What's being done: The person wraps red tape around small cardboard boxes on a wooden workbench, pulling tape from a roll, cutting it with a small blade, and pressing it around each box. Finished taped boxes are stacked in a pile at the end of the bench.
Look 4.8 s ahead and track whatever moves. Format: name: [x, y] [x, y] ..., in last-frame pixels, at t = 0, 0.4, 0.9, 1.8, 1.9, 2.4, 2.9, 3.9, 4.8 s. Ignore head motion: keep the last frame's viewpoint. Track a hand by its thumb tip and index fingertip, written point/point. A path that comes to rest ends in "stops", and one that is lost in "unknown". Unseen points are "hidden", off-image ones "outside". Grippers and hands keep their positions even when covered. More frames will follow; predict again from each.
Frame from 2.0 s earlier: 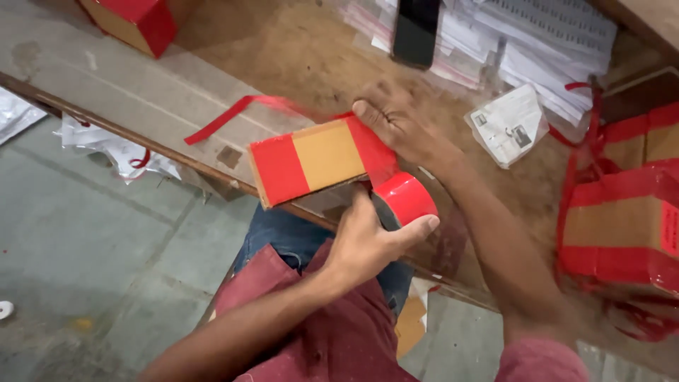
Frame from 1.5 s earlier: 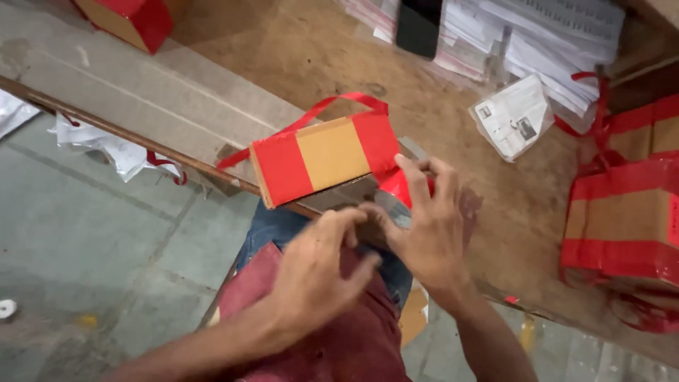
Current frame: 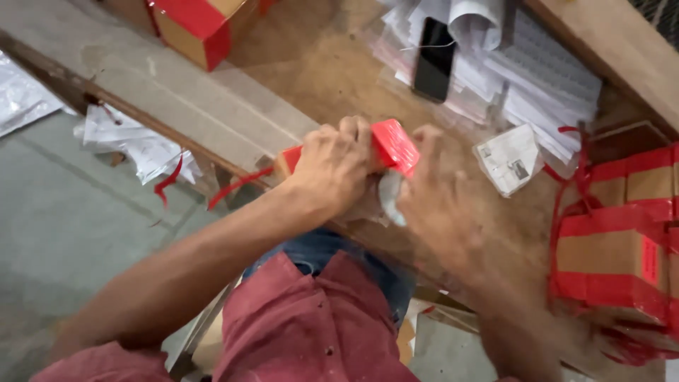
small cardboard box with red tape: [334, 161] [340, 149] [345, 150] [351, 158] stops
roll of red tape: [401, 195] [406, 179] [419, 194] [419, 194] [419, 194] [421, 195] [419, 201] [415, 205] [412, 205]
small metal blade: [440, 161] [440, 161] [440, 161] [428, 142] [426, 140] [415, 143] [413, 139] [413, 170] [402, 171]
left hand: [367, 169]/[358, 127] [369, 177]/[413, 137] [364, 170]/[424, 159] [441, 240]/[378, 179] [439, 232]/[378, 180] [426, 222]/[376, 168] [414, 223]/[413, 174] [414, 227]/[404, 179] [412, 227]/[401, 179]
right hand: [414, 176]/[428, 133] [383, 189]/[437, 118] [421, 243]/[443, 205] [471, 149]/[472, 140] [448, 138]/[447, 127] [424, 138]/[430, 133] [421, 143]/[429, 131] [436, 166]/[431, 157] [429, 176]/[415, 161]

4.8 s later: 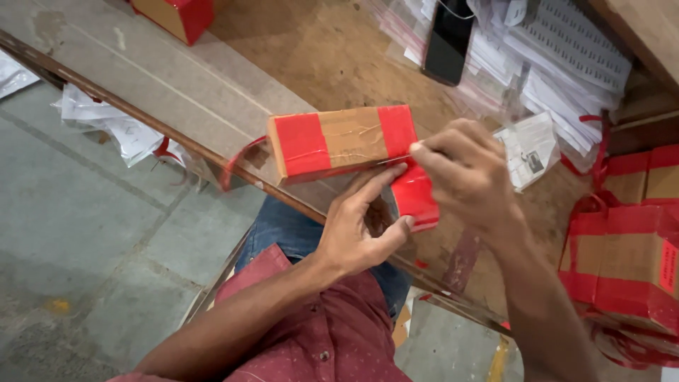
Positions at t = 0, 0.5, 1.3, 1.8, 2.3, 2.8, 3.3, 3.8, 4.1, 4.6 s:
small cardboard box with red tape: [343, 142] [343, 142] [343, 142] [354, 121] [353, 122] [372, 116] [395, 129] stops
roll of red tape: [410, 197] [412, 200] [409, 211] [420, 224] [404, 230] [400, 241] [391, 216] [405, 221] [410, 219] [398, 214]
small metal blade: [401, 158] [418, 163] [440, 157] [448, 160] stops
left hand: [407, 220]/[399, 166] [409, 224]/[403, 166] [405, 237]/[403, 181] [406, 250]/[421, 206] [397, 254]/[411, 215] [395, 262]/[408, 245] [384, 219]/[385, 192] [374, 172]/[335, 116] [362, 147]/[326, 96] [330, 128]/[270, 78]
right hand: [431, 164]/[417, 146] [441, 175]/[438, 159] [464, 166]/[457, 154] [422, 134]/[424, 75] [411, 151]/[415, 83] [422, 138]/[433, 101] [380, 261]/[395, 219] [381, 248]/[437, 209] [384, 225]/[427, 196] [378, 223]/[405, 193]

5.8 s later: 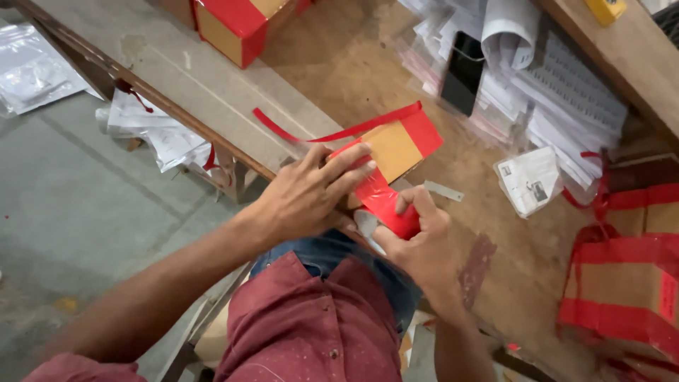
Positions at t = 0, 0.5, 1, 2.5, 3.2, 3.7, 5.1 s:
small cardboard box with red tape: [384, 154] [352, 123] [347, 134] [384, 139] [392, 144] [383, 140] [373, 138]
roll of red tape: [390, 219] [364, 184] [374, 193] [365, 210] [373, 211] [366, 214] [364, 214]
small metal blade: [443, 191] [443, 191] [443, 191] [443, 191] [430, 150] [378, 152] [351, 167]
left hand: [349, 228]/[370, 165] [353, 196]/[315, 127] [345, 195]/[291, 111] [336, 188]/[368, 170] [328, 203]/[373, 178] [366, 208]/[370, 185] [360, 204]/[365, 190]
right hand: [382, 224]/[404, 208] [348, 159]/[368, 128] [372, 180]/[354, 94] [408, 289]/[436, 249] [442, 165]/[443, 150] [395, 158]/[396, 138] [371, 174]/[363, 160]

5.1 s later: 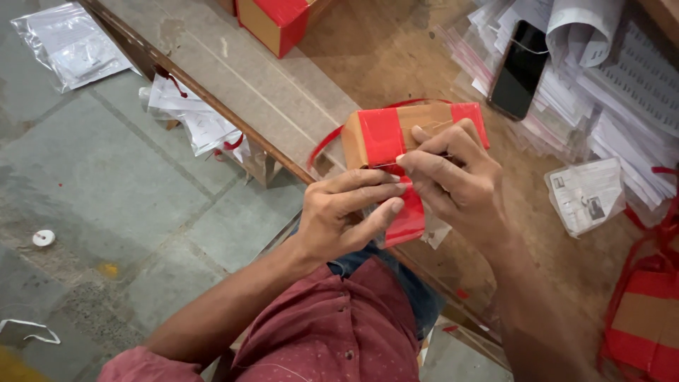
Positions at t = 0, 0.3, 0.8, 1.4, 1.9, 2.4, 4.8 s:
small cardboard box with red tape: [414, 134] [414, 134] [416, 137] [411, 125] [399, 97] [418, 1] outside
roll of red tape: [399, 214] [400, 215] [403, 222] [392, 224] [391, 215] [377, 185] [345, 122]
small metal blade: [388, 164] [397, 162] [408, 161] [450, 185] [447, 165] [443, 138] hidden
left hand: [395, 203]/[401, 189] [395, 204]/[401, 188] [401, 223]/[409, 207] [392, 226]/[398, 213] [386, 228]/[392, 215] [371, 214]/[374, 197] [327, 154]/[342, 149]
right hand: [408, 172]/[402, 158] [425, 171]/[416, 153] [430, 174]/[420, 157] [470, 182]/[479, 160] [379, 139]/[371, 70] [413, 54]/outside outside

